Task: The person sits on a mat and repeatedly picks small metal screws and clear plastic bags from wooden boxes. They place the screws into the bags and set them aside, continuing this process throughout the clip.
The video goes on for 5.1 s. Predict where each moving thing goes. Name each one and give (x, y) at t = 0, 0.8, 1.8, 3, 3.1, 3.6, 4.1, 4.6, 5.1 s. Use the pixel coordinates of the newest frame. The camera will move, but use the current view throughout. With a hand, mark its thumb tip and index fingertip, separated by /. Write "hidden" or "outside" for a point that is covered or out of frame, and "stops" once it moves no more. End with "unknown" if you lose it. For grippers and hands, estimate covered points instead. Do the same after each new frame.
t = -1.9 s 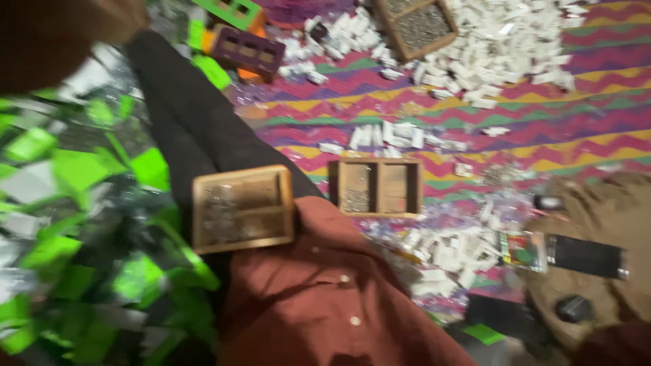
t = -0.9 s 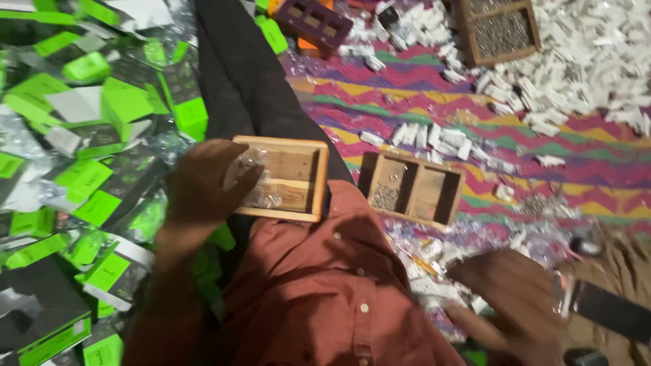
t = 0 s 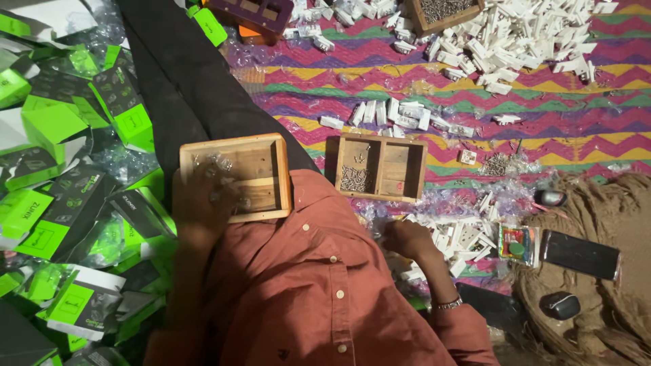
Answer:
left hand: (234, 188)/(224, 177) (233, 186)/(229, 188) (239, 186)/(232, 184) (187, 190)/(182, 194) (192, 188)/(186, 194) (176, 194)/(170, 206) (203, 181)/(201, 175) (225, 190)/(225, 172) (225, 177)/(218, 177)
right hand: (386, 246)/(389, 237) (386, 245)/(386, 238) (374, 240)/(379, 239) (340, 251)/(343, 242) (329, 255)/(333, 247) (320, 239)/(332, 234) (320, 240)/(333, 235) (357, 231)/(361, 222) (365, 240)/(369, 234)

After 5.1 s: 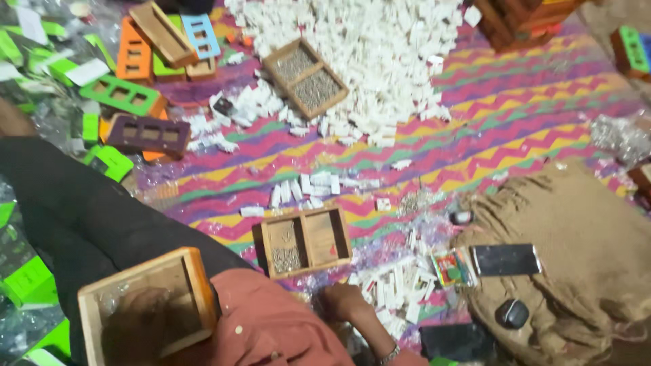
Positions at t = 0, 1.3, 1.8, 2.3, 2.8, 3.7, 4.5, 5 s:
small clear plastic bag of screws: hidden hidden (297, 270) (304, 271) (297, 268) (289, 275) (290, 257) (288, 260)
left hand: (153, 301)/(145, 303) (174, 288)/(169, 281) (288, 267)/(284, 263) (303, 280)/(305, 272) (289, 269)/(293, 267) (282, 271)/(284, 265) (286, 276)/(283, 262) (288, 269)/(286, 271)
right hand: (328, 313)/(330, 305) (309, 285)/(312, 277) (309, 267)/(308, 274) (306, 264)/(309, 274) (310, 273)/(304, 261) (291, 271)/(287, 270) (299, 259)/(295, 249) (290, 260)/(292, 267)

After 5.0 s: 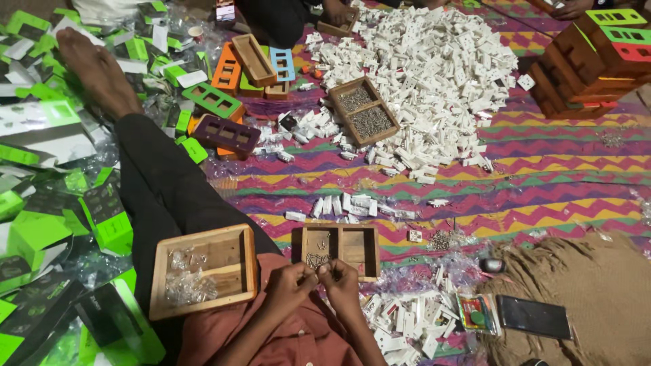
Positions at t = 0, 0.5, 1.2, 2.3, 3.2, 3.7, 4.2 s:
small clear plastic bag of screws: (317, 268) (318, 269) (343, 254) (329, 251) hidden hidden hidden
left hand: (315, 277)/(313, 278) (315, 277)/(311, 281) (351, 259)/(350, 254) (326, 252)/(329, 250) (320, 269)/(312, 260) (208, 274)/(216, 266) (251, 243)/(249, 244)
right hand: (320, 268)/(320, 275) (322, 266)/(320, 277) (349, 318)/(353, 316) (346, 320)/(349, 316) (361, 283)/(361, 268) (232, 296)/(232, 280) unknown

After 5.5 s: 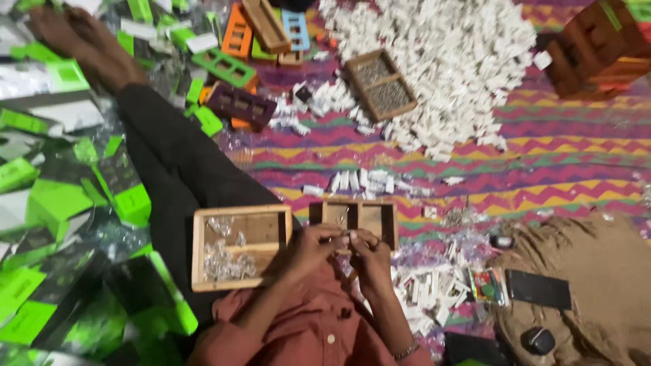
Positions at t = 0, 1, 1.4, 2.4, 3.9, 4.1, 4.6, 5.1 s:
small clear plastic bag of screws: (345, 240) (344, 241) (348, 253) (343, 251) (339, 221) (339, 223) hidden hidden
left hand: (345, 240)/(345, 231) (342, 237)/(344, 232) (345, 261)/(354, 254) (349, 260)/(346, 226) (335, 227)/(338, 210) (338, 227)/(341, 216) (366, 269)/(362, 250) (250, 229)/(248, 226)
right hand: (353, 234)/(350, 236) (349, 248)/(348, 241) (364, 234)/(358, 227) (354, 251)/(353, 245) (347, 283)/(346, 274) (347, 281)/(350, 281) (375, 272)/(379, 265) (363, 268)/(365, 260)

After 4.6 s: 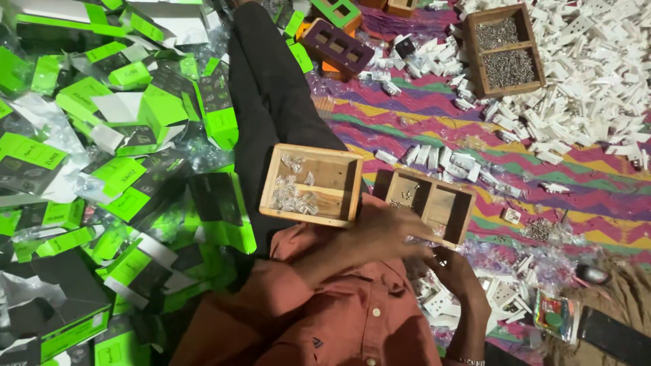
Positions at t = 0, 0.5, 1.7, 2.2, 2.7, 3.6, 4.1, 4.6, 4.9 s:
small clear plastic bag of screws: hidden hidden (396, 228) (402, 229) (399, 222) (404, 249) (397, 217) (394, 219) (404, 203)
left hand: (421, 252)/(423, 232) (315, 178)/(314, 175) (401, 216)/(392, 223) (401, 230)/(400, 230) (394, 218)/(396, 217) (391, 245)/(396, 242) (392, 225)/(397, 208) (396, 233)/(400, 213) (407, 208)/(406, 193)
right hand: (425, 257)/(430, 251) (414, 250)/(418, 242) (395, 238)/(392, 240) (409, 229)/(404, 233) (409, 235)/(407, 226) (420, 224)/(420, 214) (399, 220)/(395, 225) (468, 231)/(465, 231) (414, 252)/(419, 260)

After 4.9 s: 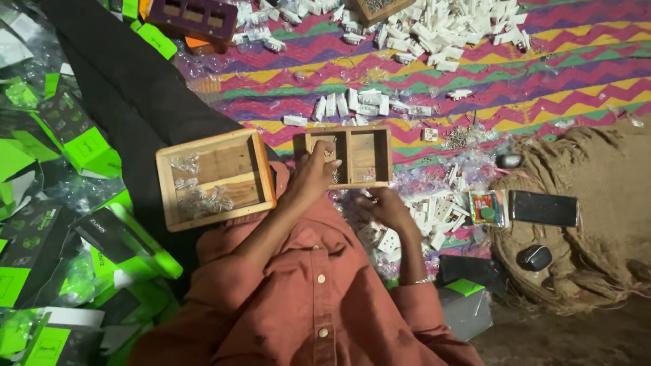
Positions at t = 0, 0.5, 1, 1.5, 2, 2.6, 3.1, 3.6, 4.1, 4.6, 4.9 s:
left hand: (336, 163)/(329, 149) (324, 163)/(332, 152) (333, 169)/(338, 152) (330, 194)/(331, 176) (253, 186)/(249, 182) (330, 185)/(335, 183) (338, 194)/(337, 189) (336, 188)/(332, 188) (330, 176)/(332, 175) stops
right hand: (359, 201)/(367, 206) (352, 225)/(351, 221) (344, 191)/(348, 177) (362, 221)/(359, 211) (347, 199)/(349, 191) (337, 189)/(338, 184) (342, 186)/(343, 188) (347, 182)/(347, 181) (340, 192)/(339, 182) (337, 188)/(334, 182) (335, 186)/(337, 182)

